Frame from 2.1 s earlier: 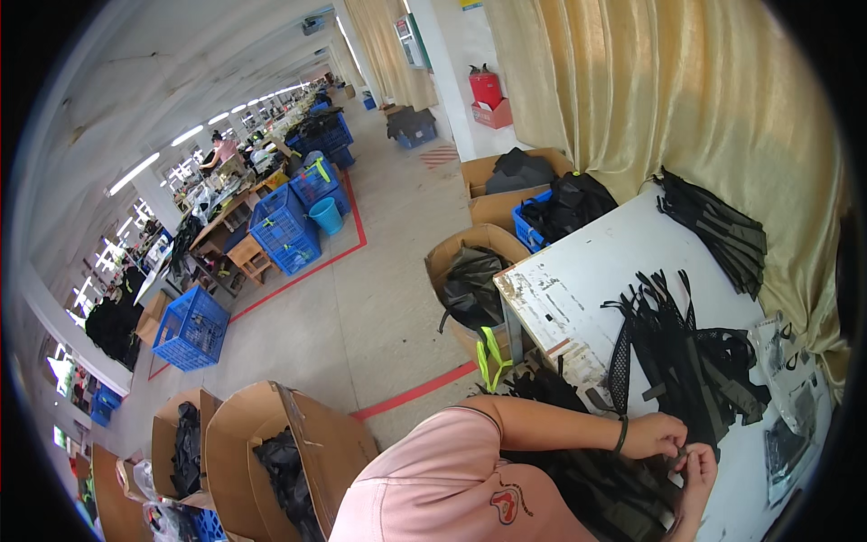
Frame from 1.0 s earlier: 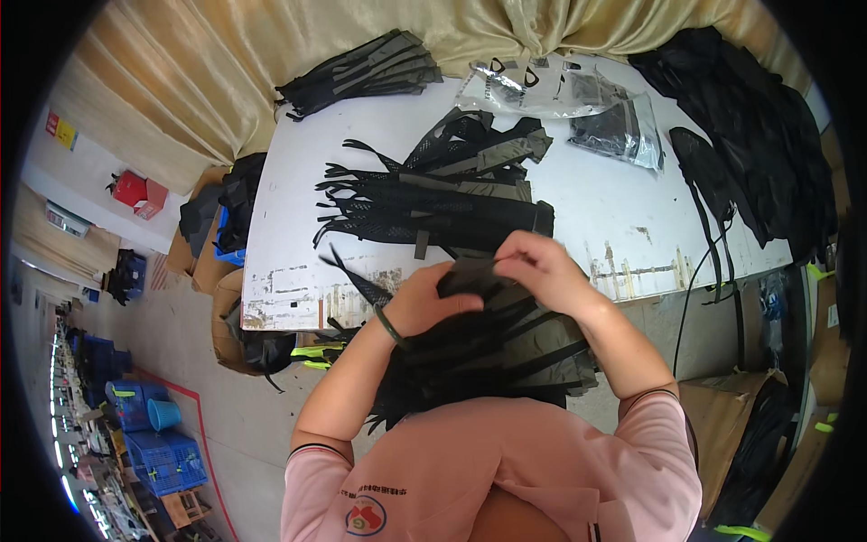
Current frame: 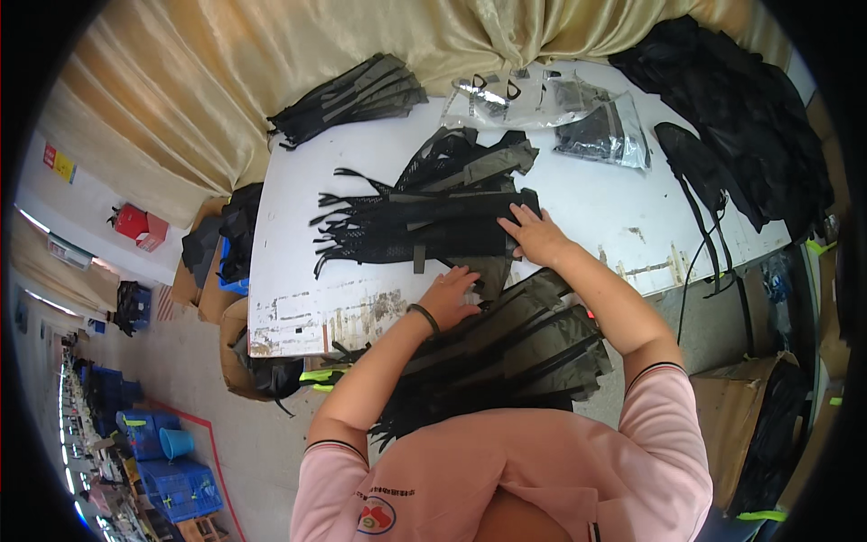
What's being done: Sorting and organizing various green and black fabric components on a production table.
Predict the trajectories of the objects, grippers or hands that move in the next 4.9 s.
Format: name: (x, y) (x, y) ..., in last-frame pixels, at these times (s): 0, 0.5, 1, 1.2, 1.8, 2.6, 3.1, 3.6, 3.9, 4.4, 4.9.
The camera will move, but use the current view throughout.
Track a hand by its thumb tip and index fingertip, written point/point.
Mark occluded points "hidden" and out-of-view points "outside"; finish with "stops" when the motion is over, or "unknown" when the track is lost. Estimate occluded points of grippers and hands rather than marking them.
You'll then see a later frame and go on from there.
green and black mesh strap panel: (450, 228) (441, 224) (414, 245) (472, 295) (478, 313) (455, 296) (467, 292) (488, 316) stops
green and black mesh strap panel: hidden hidden hidden hidden hidden (448, 201) (448, 201) (448, 201) (448, 201) (436, 198) (456, 273)
left hand: (476, 312)/(476, 279) (487, 306)/(483, 274) (490, 267)/(484, 240) (487, 257)/(481, 246) (500, 279)/(481, 275) (462, 283)/(464, 272) (473, 286)/(475, 275) (458, 344)/(452, 335) (440, 366)/(434, 361) (445, 296)/(437, 274) (473, 250)/(463, 254)
right hand: (520, 248)/(506, 224) (530, 218)/(519, 198) (522, 231)/(513, 205) (503, 261)/(505, 228) (500, 260)/(500, 256) (497, 276)/(484, 275) (501, 269)/(500, 259) (549, 306)/(553, 307) (560, 284)/(563, 287) (487, 196)/(489, 188) (481, 261)/(484, 230)

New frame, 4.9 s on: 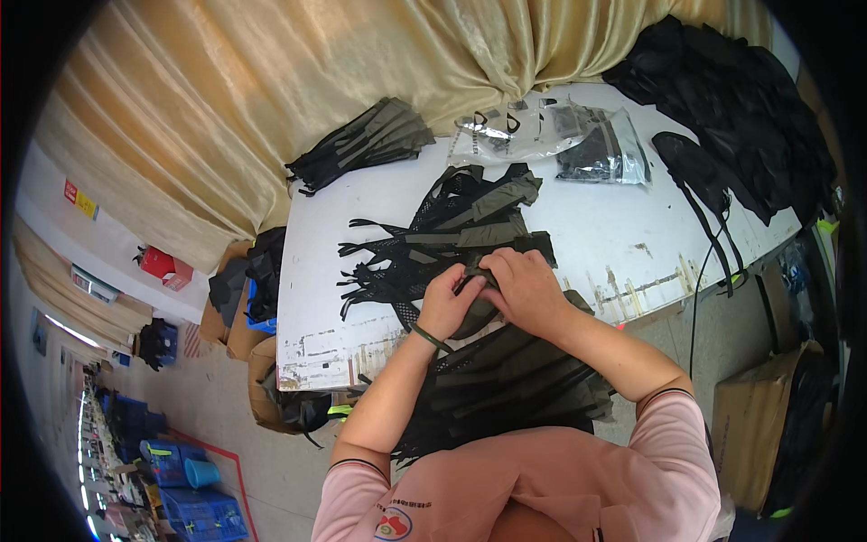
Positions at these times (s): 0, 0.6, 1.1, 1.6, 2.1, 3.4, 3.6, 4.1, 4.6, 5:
green and black mesh strap panel: (467, 305) (480, 316) (480, 327) (481, 327) (486, 325) hidden hidden hidden hidden hidden
green and black mesh strap panel: hidden hidden hidden (462, 270) (462, 270) (487, 348) (490, 337) (504, 345) (494, 340) (495, 344)
left hand: (483, 283)/(475, 287) (492, 321)/(480, 317) (481, 311)/(483, 304) (480, 318)/(486, 298) (488, 347)/(489, 338) (508, 300)/(501, 296) (510, 300)/(495, 297) (520, 324)/(507, 317) (509, 302)/(506, 298) (513, 307)/(516, 294)
right hand: (490, 292)/(490, 263) (498, 282)/(509, 284) (502, 298)/(497, 305) (506, 310)/(505, 303) (527, 304)/(526, 303) (517, 308)/(511, 287) (530, 291)/(517, 275) (529, 273)/(544, 285) (525, 300)/(517, 297) (537, 308)/(538, 306)

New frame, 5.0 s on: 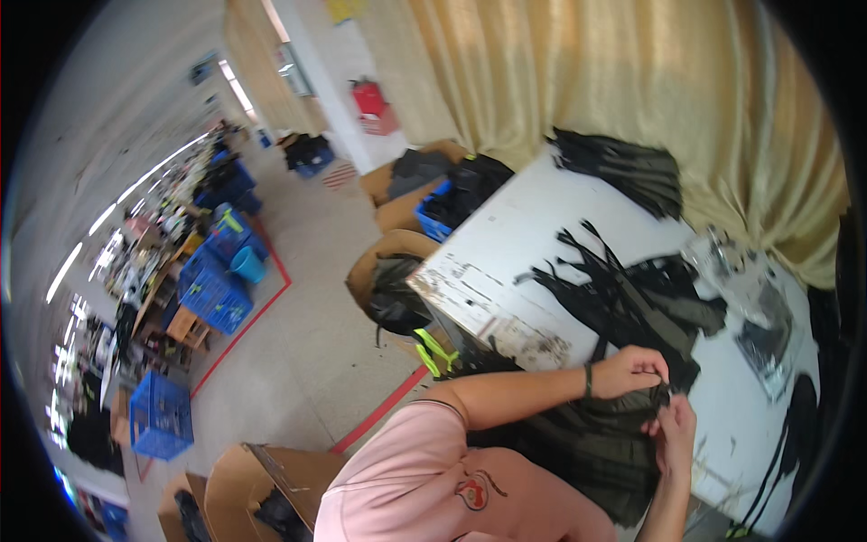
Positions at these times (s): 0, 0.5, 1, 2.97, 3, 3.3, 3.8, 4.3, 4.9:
green and black mesh strap panel: hidden (643, 333) (643, 333) (614, 410) (615, 411) (622, 417) (617, 400) (608, 417) (643, 395)
left hand: (654, 392)/(663, 385) (648, 378)/(637, 386) (626, 404)/(618, 402) (635, 402)/(628, 390) (634, 405)/(628, 392) (635, 409)/(632, 396) (645, 378)/(649, 373) (640, 392)/(651, 373) (597, 406)/(604, 397)
right hand: (662, 407)/(664, 406) (662, 389)/(669, 383) (664, 405)/(667, 400) (647, 392)/(650, 389) (648, 391)/(652, 390) (666, 383)/(667, 398) (652, 402)/(645, 386) (662, 390)/(664, 383) (704, 412)/(702, 413)

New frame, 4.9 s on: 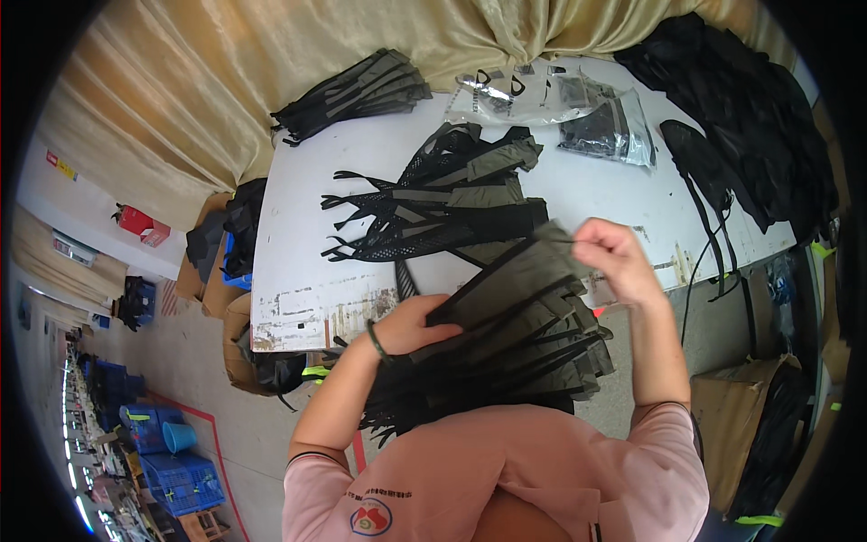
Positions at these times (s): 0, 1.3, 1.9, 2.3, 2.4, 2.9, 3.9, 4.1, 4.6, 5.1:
green and black mesh strap panel: (447, 233) (470, 314) (487, 316) (506, 325) (501, 321) (486, 314) (481, 292) (500, 261) (463, 303) (463, 303)
left hand: (461, 328)/(463, 313) (503, 253)/(506, 240) (516, 285)/(500, 280) (518, 321)/(508, 310) (509, 308)/(498, 300) (490, 274)/(493, 269) (477, 314)/(477, 292) (409, 316)/(406, 303) (429, 326)/(424, 308) (473, 257)/(464, 231)
right hand: (577, 253)/(575, 255) (501, 280)/(505, 255) (521, 266)/(512, 263) (528, 266)/(540, 281) (527, 267)/(534, 285) (512, 301)/(503, 289) (539, 259)/(545, 251) (607, 242)/(613, 235) (535, 222)/(552, 216) (528, 225)/(539, 222)

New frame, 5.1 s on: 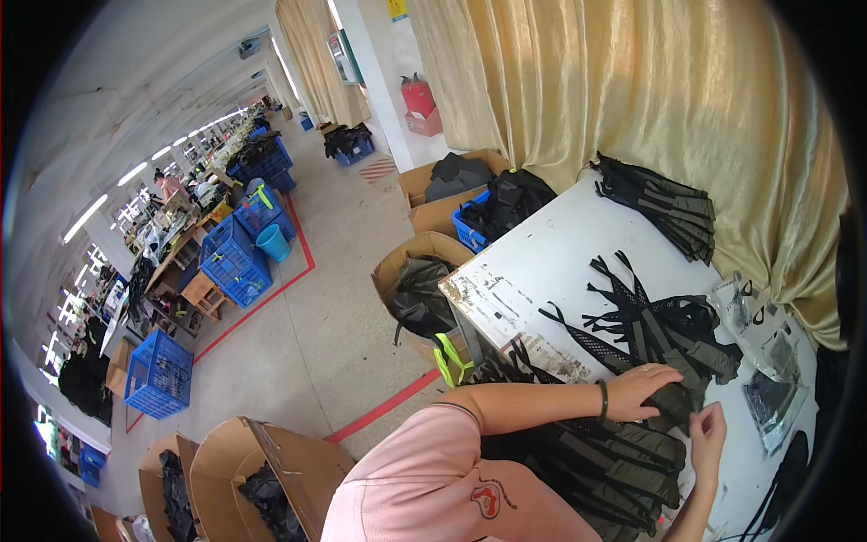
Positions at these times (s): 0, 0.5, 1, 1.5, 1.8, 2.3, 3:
green and black mesh strap panel: (630, 371) (627, 424) (629, 444) (635, 449) (617, 430) (606, 430) (607, 427)
left hand: (662, 407)/(676, 387) (673, 426)/(668, 416) (656, 454)/(655, 439) (658, 446)/(663, 434) (657, 414)/(665, 413) (653, 426)/(653, 420) (602, 453)/(600, 441)
right hand: (694, 420)/(701, 425) (681, 427)/(689, 411) (685, 427)/(685, 435) (682, 435)/(674, 439) (656, 445)/(656, 430) (686, 429)/(692, 425) (676, 434)/(681, 436)

